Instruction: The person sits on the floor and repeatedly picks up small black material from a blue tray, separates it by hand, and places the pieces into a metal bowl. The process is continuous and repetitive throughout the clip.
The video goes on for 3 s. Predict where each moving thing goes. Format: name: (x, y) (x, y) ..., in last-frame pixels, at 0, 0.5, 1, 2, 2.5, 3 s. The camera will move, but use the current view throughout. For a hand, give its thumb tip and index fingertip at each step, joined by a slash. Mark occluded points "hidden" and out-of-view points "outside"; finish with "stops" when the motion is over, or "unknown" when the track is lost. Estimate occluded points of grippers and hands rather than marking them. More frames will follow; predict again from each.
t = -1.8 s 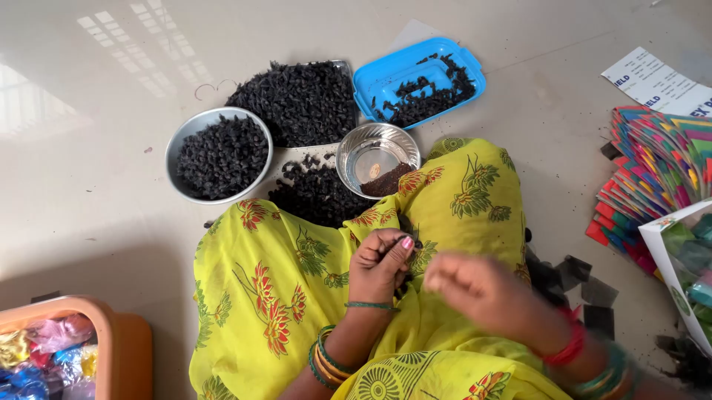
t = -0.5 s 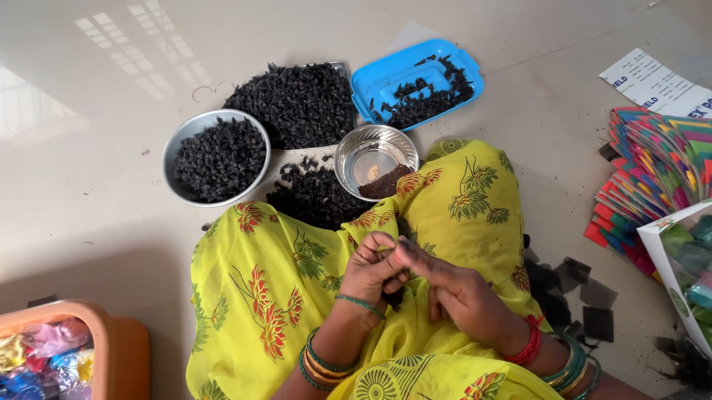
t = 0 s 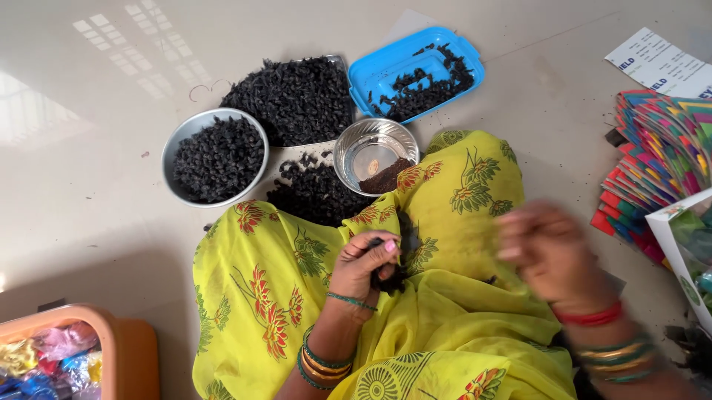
bunch of small black fabric bundles: (386, 270) (379, 263) (378, 268) (366, 277) (365, 255) (388, 170)
left hand: (390, 245)/(391, 240) (382, 246)/(384, 242) (397, 270)/(397, 274) (443, 302)/(443, 292) (364, 216)/(363, 222) (338, 138)/(339, 138)
right hand: (527, 228)/(522, 218) (611, 206)/(585, 189) (489, 238)/(478, 256) (449, 298)/(447, 296) (577, 275)/(585, 255) (541, 281)/(545, 252)

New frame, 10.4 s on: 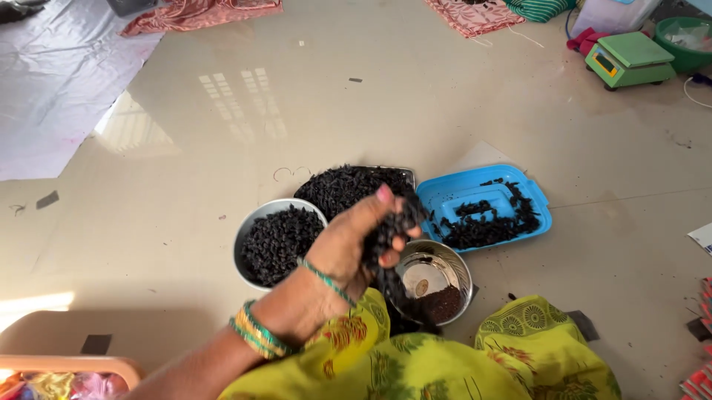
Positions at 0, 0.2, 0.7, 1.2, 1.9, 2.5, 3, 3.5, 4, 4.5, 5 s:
bunch of small black fabric bundles: (392, 236) (393, 248) (380, 254) (387, 260) (384, 275) (418, 273) (404, 249) (371, 255) (375, 255) (368, 257) (351, 265)
small black fabric bundle: hidden hidden (405, 245) (420, 259) (417, 273) (429, 272) (425, 251) (435, 216) hidden hidden hidden
left hand: (391, 201)/(401, 211) (411, 236)/(408, 223) (404, 255)/(400, 249) (413, 268)/(407, 254) (398, 286)/(399, 269) (414, 289)/(418, 259) (408, 253)/(411, 238) (395, 254)/(394, 251) (394, 254)/(389, 247) (388, 260)/(385, 252) (367, 264)/(368, 255)

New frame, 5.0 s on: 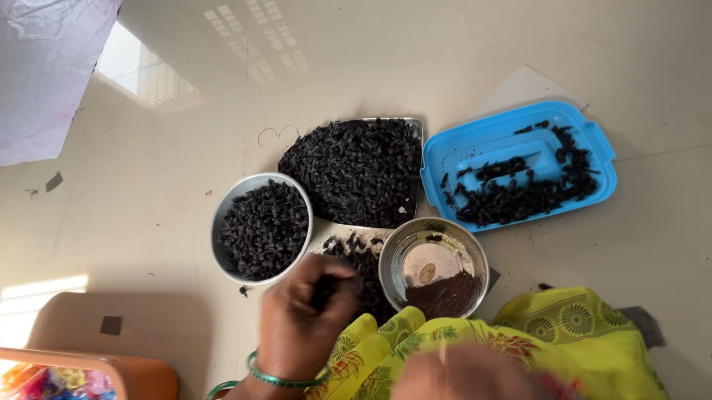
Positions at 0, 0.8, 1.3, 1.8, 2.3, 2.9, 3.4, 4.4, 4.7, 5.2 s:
bunch of small black fabric bundles: (326, 290) (351, 278) (344, 281) (319, 280) (355, 288) (358, 288) (355, 293) (349, 286) (362, 300) (339, 276)
left hand: (350, 285)/(349, 274) (379, 279)/(379, 273) (372, 281)/(369, 276) (336, 263)/(336, 258) (388, 296)/(357, 228) (386, 299)/(355, 237) (387, 306)/(367, 253) (375, 290)/(372, 280) (372, 304)/(371, 288) (357, 274)/(353, 270)
right hand: (415, 324)/(409, 319) (388, 289)/(384, 257) (391, 288)/(392, 278) (475, 269)/(463, 262) (428, 252)/(409, 243) (397, 293)/(392, 274) (399, 293)/(393, 279) (396, 281)/(390, 274) (386, 298)/(395, 290) (419, 296)/(423, 293)

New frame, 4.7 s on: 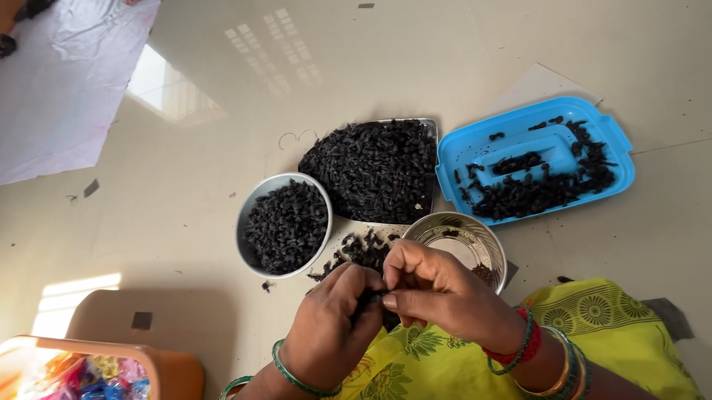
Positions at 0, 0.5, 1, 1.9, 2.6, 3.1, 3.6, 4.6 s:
bunch of small black fabric bundles: (366, 300) (343, 277) (363, 284) (363, 280) (329, 258) (358, 293) (349, 285) (338, 283)
left hand: (376, 304)/(374, 287) (360, 275)/(357, 270) (369, 282)/(384, 263) (373, 281)/(372, 273) (342, 263)/(340, 254) (362, 279)/(380, 262) (365, 282)/(357, 248) (352, 276)/(351, 273)
right hand: (389, 297)/(398, 289) (422, 295)/(426, 292) (457, 228)/(454, 215) (389, 280)/(389, 273) (392, 311)/(413, 313) (469, 196)/(478, 175) (376, 282)/(365, 266) (411, 294)/(408, 296)

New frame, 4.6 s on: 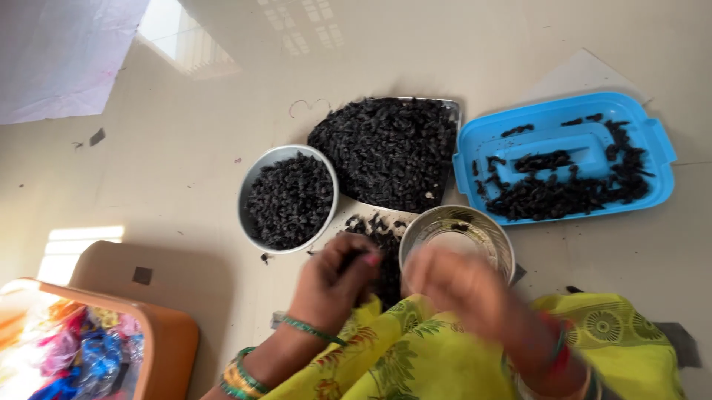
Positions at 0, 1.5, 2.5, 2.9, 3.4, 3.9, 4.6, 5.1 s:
bunch of small black fabric bundles: (352, 260) (373, 268) (357, 272) (365, 258) (367, 263) (373, 261) (372, 282) (370, 259)
small black fabric bundle: hidden hidden hidden (374, 248) (387, 256) (396, 262) hidden hidden
left hand: (367, 255)/(366, 252) (384, 273)/(383, 261) (375, 263)/(385, 256) (372, 260)/(380, 243) (379, 265)/(378, 249) (385, 260)/(384, 248) (381, 263)/(385, 258) (377, 258)/(368, 241)
right hand: (428, 284)/(425, 285) (398, 270)/(403, 267) (494, 207)/(496, 199) (434, 238)/(422, 225) (391, 265)/(394, 264) (400, 271)/(409, 272) (512, 191)/(513, 173) (390, 275)/(386, 260)

